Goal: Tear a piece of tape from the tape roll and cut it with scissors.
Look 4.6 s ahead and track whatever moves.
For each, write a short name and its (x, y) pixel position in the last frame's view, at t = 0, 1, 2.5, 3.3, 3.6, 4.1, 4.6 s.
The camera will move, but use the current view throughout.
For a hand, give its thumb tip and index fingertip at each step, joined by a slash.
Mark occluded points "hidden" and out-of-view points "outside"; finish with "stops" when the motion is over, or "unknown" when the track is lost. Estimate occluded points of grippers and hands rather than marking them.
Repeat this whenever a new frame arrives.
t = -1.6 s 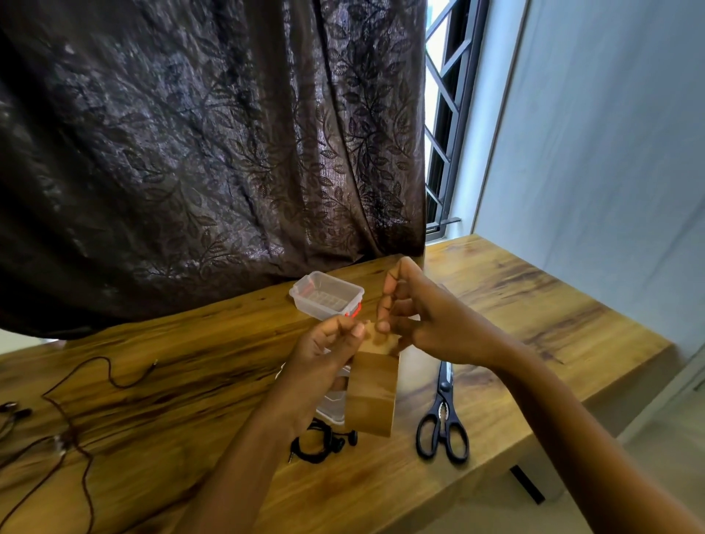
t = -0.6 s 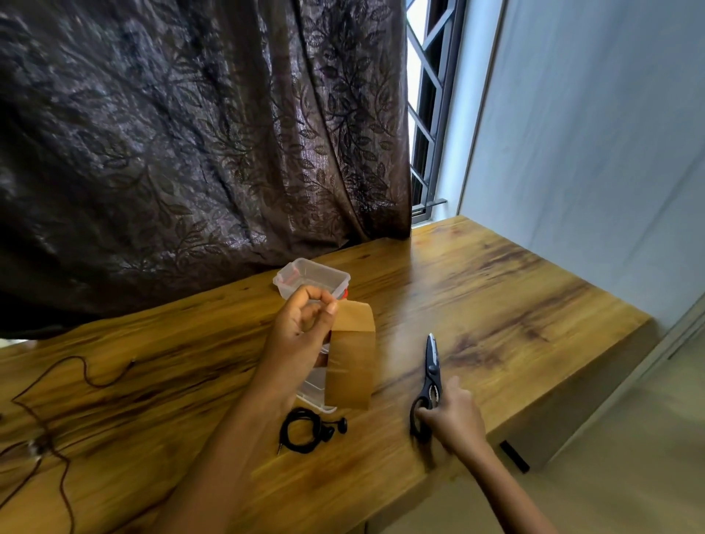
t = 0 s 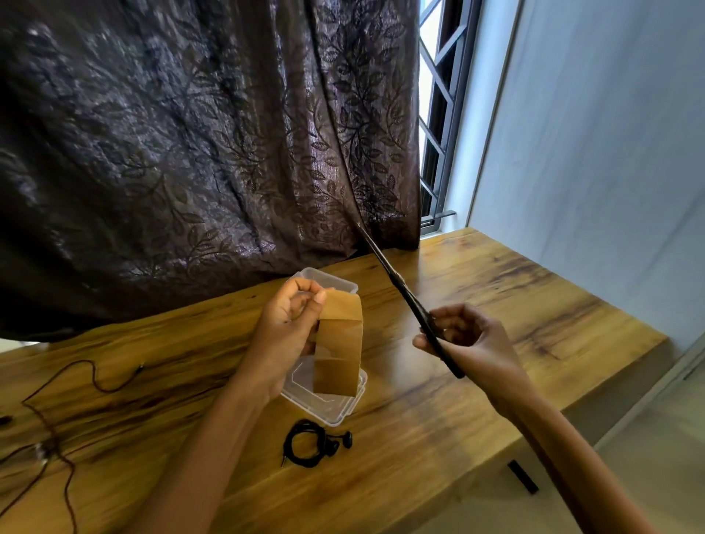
brown tape roll: (337, 355) (306, 335) (315, 356) (318, 363) (322, 368) (332, 369) (366, 356)
black scissors: (412, 303) (395, 310) (398, 311) (429, 355) (441, 369) (430, 367) (442, 381)
piece of brown tape: hidden hidden (315, 274) (304, 283) (307, 293) (317, 297) (313, 309)
left hand: (323, 288)/(326, 293) (301, 259)/(311, 265) (302, 268)/(311, 278) (289, 282)/(301, 293) (293, 289)/(305, 298) (301, 295)/(312, 301) (297, 310)/(313, 312)
right hand: (417, 348)/(425, 318) (426, 364)/(419, 310) (422, 346)/(432, 316) (433, 372)/(438, 372) (445, 385)/(454, 390) (413, 370)/(416, 368) (377, 382)/(364, 358)

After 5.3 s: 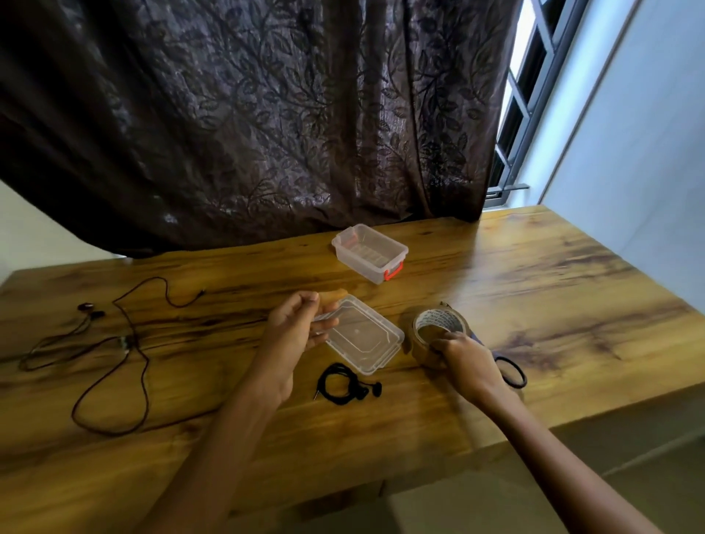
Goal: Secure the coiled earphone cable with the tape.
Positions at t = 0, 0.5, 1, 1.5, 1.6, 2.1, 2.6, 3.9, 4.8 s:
piece of brown tape: (332, 298) (340, 324) (341, 337) (338, 345) (339, 347) (360, 339) (359, 354) (392, 293) (368, 279)
black earphones: (345, 384) (345, 384) (345, 384) (345, 384) (345, 384) (345, 384) (340, 384) (344, 354) (346, 325)
left hand: (316, 295)/(330, 296) (326, 319)/(341, 321) (332, 327)/(348, 329) (323, 333)/(338, 337) (326, 334)/(342, 340) (312, 338)/(332, 352) (335, 368)/(327, 357) (336, 337)/(338, 329) (339, 294)/(351, 307)
right hand: (433, 358)/(426, 343) (372, 324)/(370, 316) (348, 339)/(346, 340) (355, 349)/(339, 349) (350, 347)/(337, 348) (372, 338)/(365, 348) (369, 356)/(355, 370) (395, 305)/(341, 346) (385, 286)/(366, 296)

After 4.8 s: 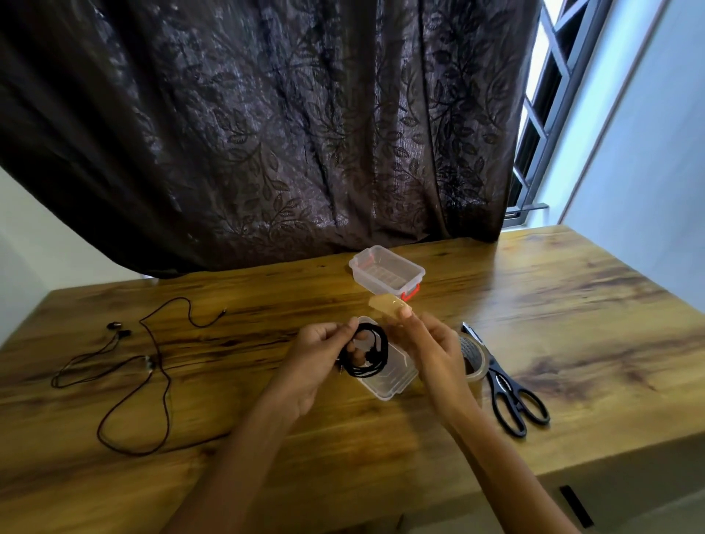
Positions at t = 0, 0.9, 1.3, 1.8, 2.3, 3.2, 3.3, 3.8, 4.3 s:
piece of brown tape: (387, 305) (423, 251) (428, 246) (435, 253) (430, 251) (425, 259) stops
black earphones: (365, 350) (415, 295) (423, 281) (439, 297) (438, 296) (431, 300) stops
left hand: (358, 319)/(369, 332) (409, 243)/(418, 276) (413, 234)/(419, 270) (419, 240)/(422, 275) (431, 259)/(423, 261) (424, 273)/(421, 277) (431, 272)/(427, 289) (412, 259)/(413, 290) (409, 262)/(406, 291)
right hand: (403, 312)/(384, 322) (430, 266)/(428, 257) (414, 284)/(426, 253) (439, 262)/(444, 256) (435, 272)/(452, 266) (424, 283)/(442, 271) (424, 282)/(442, 272) (419, 288)/(442, 263) (435, 294)/(441, 254)

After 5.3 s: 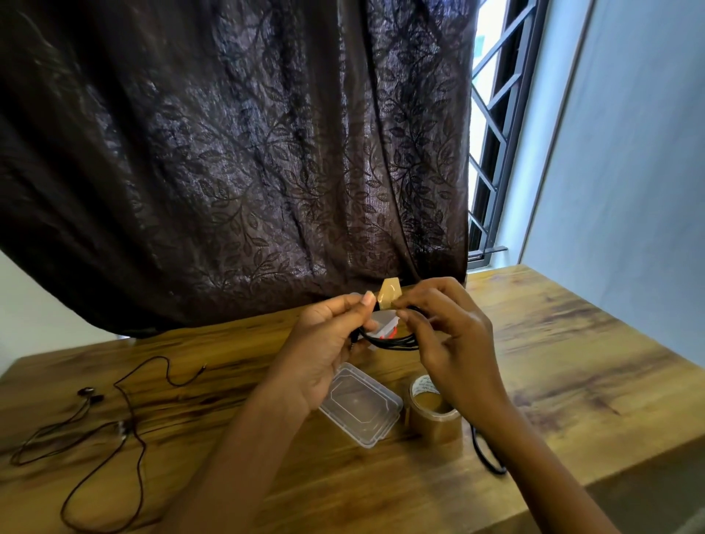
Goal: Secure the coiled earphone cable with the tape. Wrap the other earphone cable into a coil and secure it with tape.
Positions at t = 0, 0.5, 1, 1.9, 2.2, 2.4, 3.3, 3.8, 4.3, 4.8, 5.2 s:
piece of brown tape: (389, 293) (392, 306) (382, 313) (364, 320) (370, 318) (361, 323) (378, 451) (373, 458) stops
black earphones: (391, 331) (390, 327) (387, 332) (372, 337) (365, 345) (361, 348) (377, 471) stops
left hand: (375, 295)/(384, 305) (384, 306)/(404, 288) (371, 304)/(382, 324) (357, 308)/(369, 335) (374, 317)/(379, 324) (365, 315)/(367, 322) (359, 462)/(357, 454) (358, 461)/(352, 453) (220, 449)/(225, 450) (87, 481)/(97, 479) (79, 484)/(88, 481)
right hand: (404, 305)/(394, 299) (410, 309)/(393, 294) (394, 308)/(380, 307) (370, 315)/(367, 303) (363, 314)/(366, 313) (363, 325)/(367, 316) (385, 458)/(392, 457) (387, 458)/(383, 461) (263, 446)/(264, 446) (183, 416)/(192, 389) (177, 389)/(188, 367)

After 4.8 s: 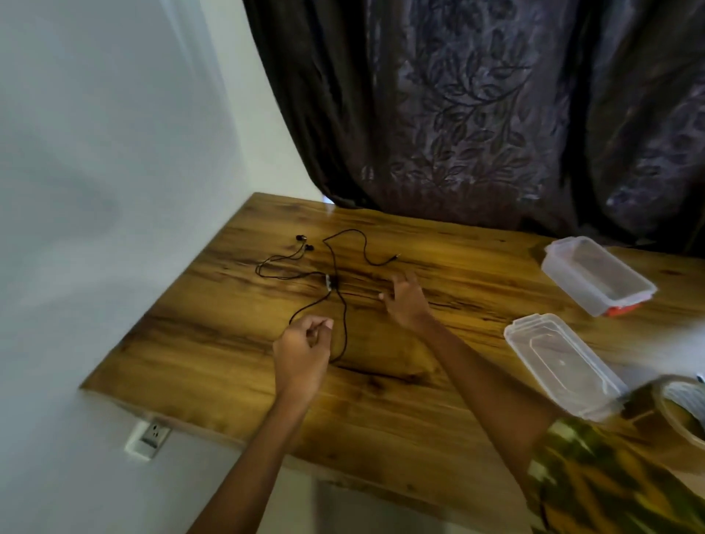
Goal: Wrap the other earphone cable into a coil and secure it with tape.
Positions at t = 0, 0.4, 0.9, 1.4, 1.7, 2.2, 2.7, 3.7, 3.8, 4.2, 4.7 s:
black earphones: (329, 282) (329, 282) (333, 274) (439, 340) (529, 381) (687, 443) (659, 407) outside outside outside outside
left hand: (327, 319)/(331, 320) (317, 317)/(323, 318) (353, 281)/(356, 283) (545, 201)/(589, 159) (670, 192)/(675, 181) outside outside outside outside outside outside
right hand: (381, 294)/(389, 273) (375, 267)/(384, 250) (421, 266)/(423, 259) (573, 232)/(611, 183) (671, 206)/outside outside outside/(685, 240) outside outside outside outside

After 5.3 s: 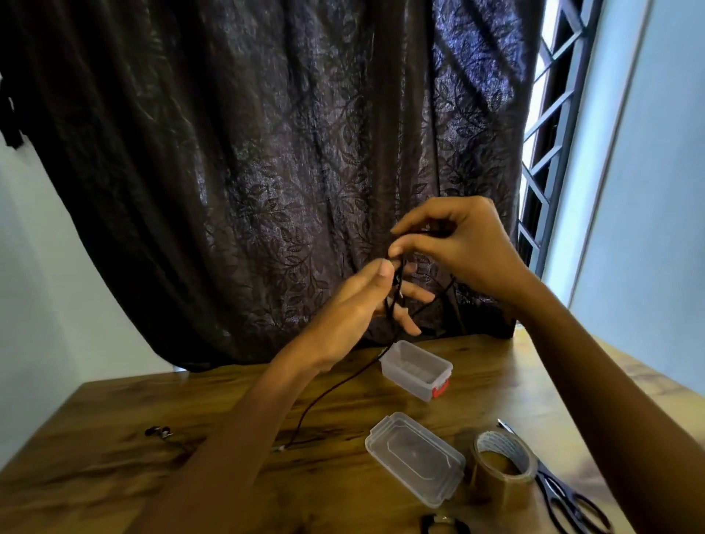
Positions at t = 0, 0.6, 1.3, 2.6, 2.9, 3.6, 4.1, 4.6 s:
black earphones: (393, 314) (368, 268) (379, 293) (358, 296) (394, 304) (366, 275) (363, 300) (393, 293)
left hand: (393, 261)/(425, 263) (352, 233)/(379, 219) (382, 298)/(404, 271) (371, 314)/(376, 270) (404, 302)/(425, 296) (379, 295)/(385, 247) (359, 340)/(372, 265) (407, 328)/(431, 291)
right hand: (390, 242)/(391, 230) (389, 304)/(376, 302) (383, 263)/(385, 255) (399, 298)/(382, 292) (390, 263)/(393, 263) (390, 351)/(376, 347) (411, 327)/(383, 311) (414, 266)/(412, 260)

